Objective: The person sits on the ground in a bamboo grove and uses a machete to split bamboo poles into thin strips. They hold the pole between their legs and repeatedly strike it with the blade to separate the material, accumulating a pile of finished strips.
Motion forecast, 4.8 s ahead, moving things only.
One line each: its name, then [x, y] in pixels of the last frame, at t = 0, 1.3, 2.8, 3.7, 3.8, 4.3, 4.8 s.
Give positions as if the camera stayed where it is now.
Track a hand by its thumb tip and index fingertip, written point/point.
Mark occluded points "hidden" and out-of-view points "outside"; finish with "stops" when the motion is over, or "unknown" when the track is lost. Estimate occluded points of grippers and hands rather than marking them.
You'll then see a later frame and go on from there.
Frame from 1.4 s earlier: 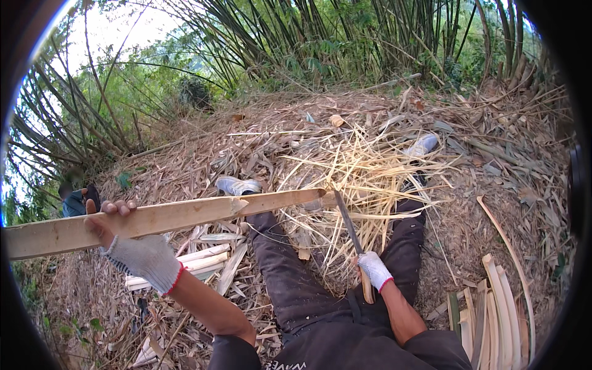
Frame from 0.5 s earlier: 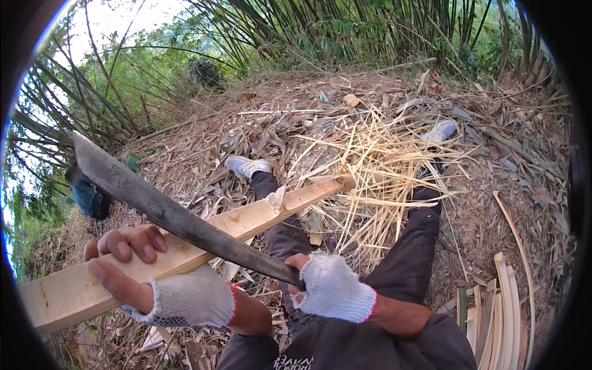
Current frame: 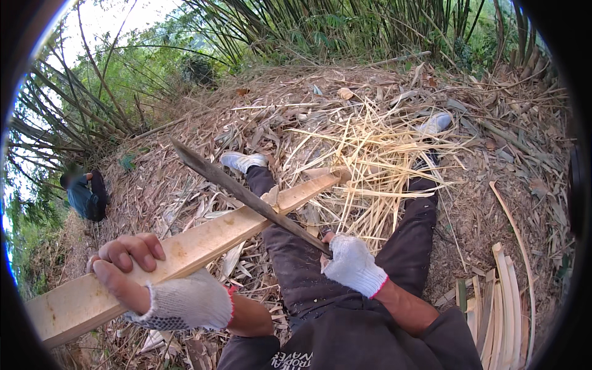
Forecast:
long split bamboo slat: [204, 243] [213, 213] [216, 196] [191, 219] [191, 227] [227, 264] [237, 248]
machete with wooden handle: [273, 216] [287, 208] [322, 193] [332, 196] [298, 199] [254, 246] [294, 219]
left hand: [91, 269]/[91, 249] [85, 228]/[99, 229] [84, 201]/[104, 202] [88, 243]/[86, 222] [93, 255]/[88, 235] [153, 328]/[135, 327] [154, 327]/[136, 325]
right hand: [318, 262]/[323, 245] [321, 249]/[324, 237] [349, 224]/[351, 224] [350, 232]/[354, 225] [333, 241]/[336, 228] [319, 281]/[320, 265] [334, 263]/[337, 252]

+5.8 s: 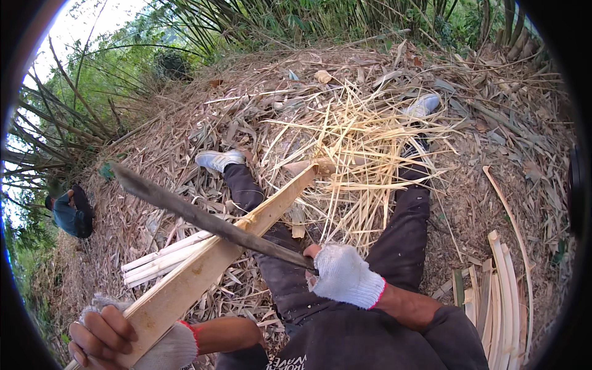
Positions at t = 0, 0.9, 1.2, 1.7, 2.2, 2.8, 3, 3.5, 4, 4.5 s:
long split bamboo slat: [208, 265] [224, 236] [224, 238] [196, 238] [200, 263] [222, 253] [223, 249] [226, 248] [229, 245] [231, 245]
machete with wooden handle: [245, 239] [325, 191] [336, 184] [334, 183] [271, 214] [264, 224] [309, 192] [311, 192] [307, 197] [304, 192]
left hand: [99, 363]/[87, 355] [77, 340]/[65, 334] [78, 332]/[67, 327] [71, 299]/[71, 296] [93, 341]/[86, 332] [101, 359]/[88, 353] [100, 360]/[85, 352] [94, 349]/[80, 339] [94, 334]/[83, 321] [96, 331]/[88, 315]
right hand: [314, 263]/[315, 249] [345, 214]/[349, 212] [350, 207]/[353, 207] [349, 216]/[355, 214] [318, 250]/[320, 234] [324, 250]/[325, 236] [338, 230]/[340, 221] [344, 224]/[347, 218] [345, 219]/[347, 211] [343, 209]/[344, 204]

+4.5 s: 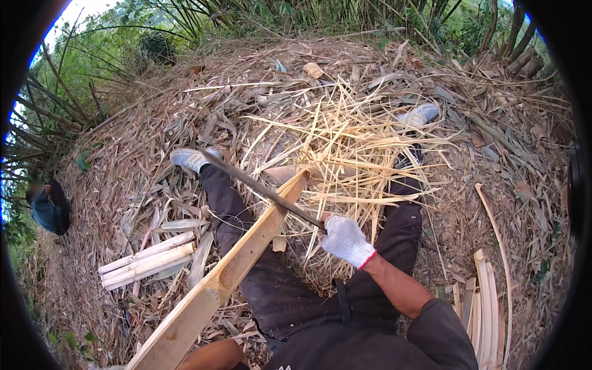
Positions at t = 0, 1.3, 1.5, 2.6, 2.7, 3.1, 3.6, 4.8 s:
long split bamboo slat: [211, 294] [172, 315] [175, 305] [182, 280] [180, 279] [185, 307] [192, 331] [209, 332]
machete with wooden handle: [287, 205] [234, 259] [288, 217] [295, 203] [332, 200] [327, 197] [311, 234] [260, 256]
right hand: [329, 227]/[331, 220] [303, 283]/[307, 268] [324, 258]/[329, 248] [331, 232]/[333, 227] [340, 223]/[344, 220] [332, 223]/[332, 228] [335, 278]/[338, 270] [310, 289]/[315, 276]

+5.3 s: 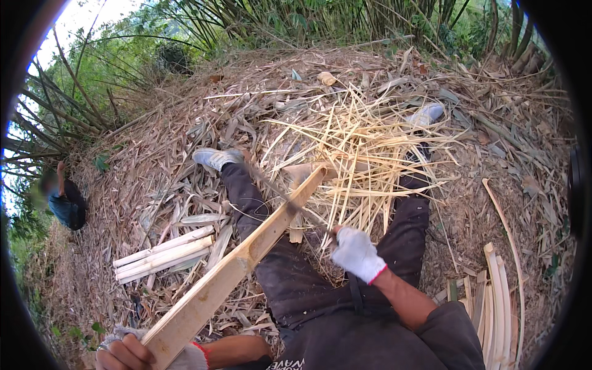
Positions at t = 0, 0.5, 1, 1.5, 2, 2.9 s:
long split bamboo slat: [225, 277] [229, 267] [230, 267] [232, 265] [229, 261] [195, 264]
machete with wooden handle: [303, 212] [312, 204] [299, 209] [335, 190] [337, 184] [342, 183]
left hand: outside outside [114, 360]/[103, 356] [114, 349]/[106, 345] [115, 344]/[108, 340] [81, 326]/[82, 324]
right hand: [335, 248]/[337, 240] [339, 241]/[341, 231] [336, 237]/[339, 229] [351, 220]/[354, 217] [356, 213]/[359, 210] [345, 210]/[347, 216]

